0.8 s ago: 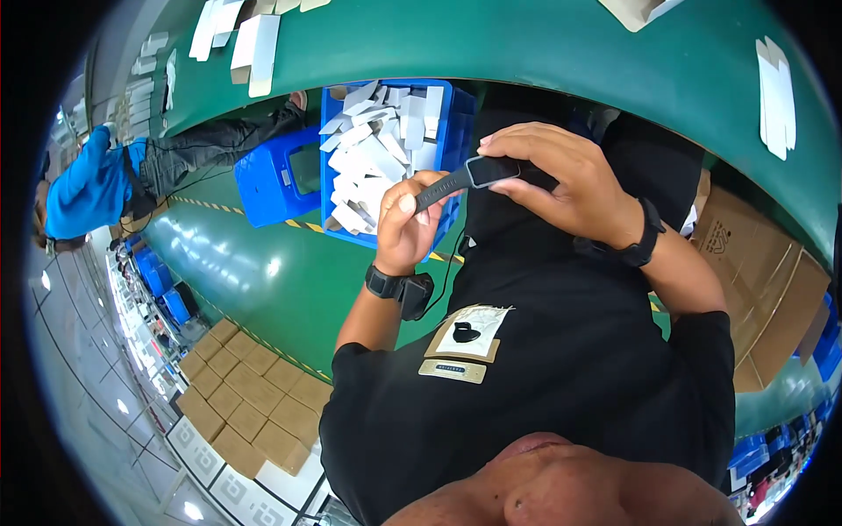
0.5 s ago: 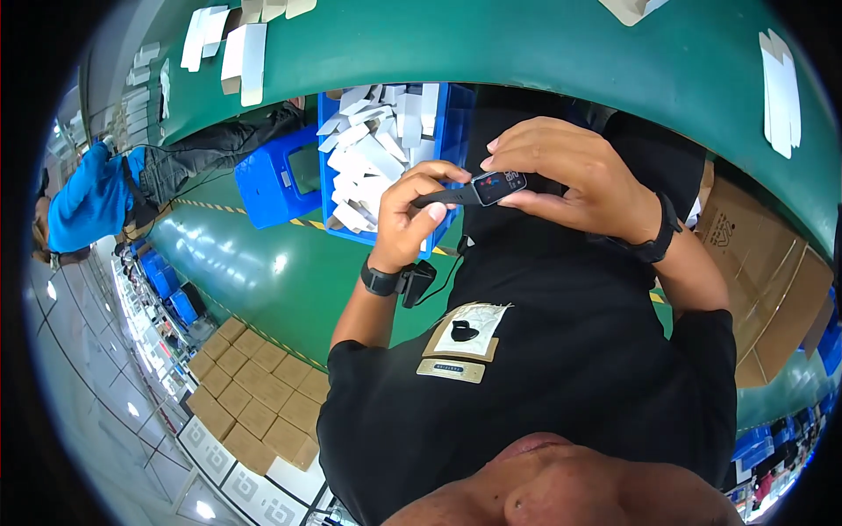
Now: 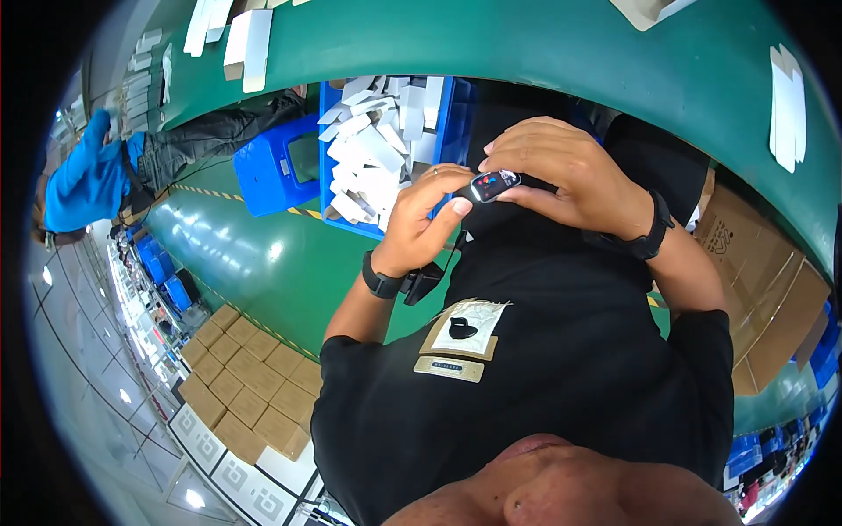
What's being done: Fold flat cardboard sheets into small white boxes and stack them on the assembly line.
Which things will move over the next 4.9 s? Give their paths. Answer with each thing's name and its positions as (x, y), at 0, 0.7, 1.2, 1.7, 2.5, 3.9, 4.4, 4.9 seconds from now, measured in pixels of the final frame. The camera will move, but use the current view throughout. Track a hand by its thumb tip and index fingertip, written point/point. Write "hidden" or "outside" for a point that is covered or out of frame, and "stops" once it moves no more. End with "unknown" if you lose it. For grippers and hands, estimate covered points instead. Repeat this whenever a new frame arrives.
open white box: (650, 11) (650, 11) (650, 11) (650, 11) outside outside outside outside
open white box: (247, 47) (247, 47) (247, 47) (247, 47) (247, 47) (217, 25) (232, 4) (213, 4)
left hand: (470, 205)/(476, 187) (474, 253)/(467, 257) (479, 191)/(472, 175) (485, 209)/(494, 187) outside (241, 12)/(205, 30) (246, 7)/outside outside
right hand: (510, 199)/(494, 166) (477, 249)/(481, 242) (496, 230)/(498, 222) (715, 113)/(714, 91) (777, 164)/(787, 142) outside outside outside

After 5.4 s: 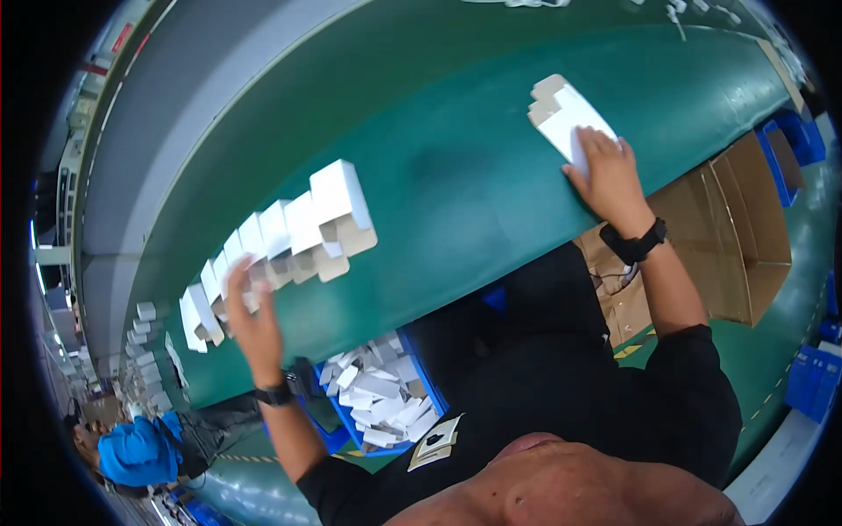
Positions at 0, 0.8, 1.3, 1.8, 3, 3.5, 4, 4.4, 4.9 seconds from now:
white cardboard box blank: (574, 125) (584, 405) (573, 428) (529, 423) (512, 351) (230, 282) (255, 274) stops
white cardboard box blank: hidden (611, 143) (611, 143) (611, 143) (611, 143) (554, 127) (565, 79) (521, 183) (588, 243)
left hand: (263, 281)/(253, 261) (591, 419)/(601, 346) (572, 430)/(558, 387) (513, 381)/(491, 356) (492, 331)/(505, 291) (242, 279)/(212, 279) (514, 256)/(493, 206) (540, 251)/(542, 182) (673, 277)/(612, 181)
right hand: (573, 156)/(577, 121) (620, 333)/(608, 323) (610, 377)/(589, 329) (554, 368)/(534, 351) (542, 298)/(528, 271) (573, 175)/(587, 134) (616, 130)/(612, 112) (597, 294)/(593, 272) (695, 270)/(679, 239)

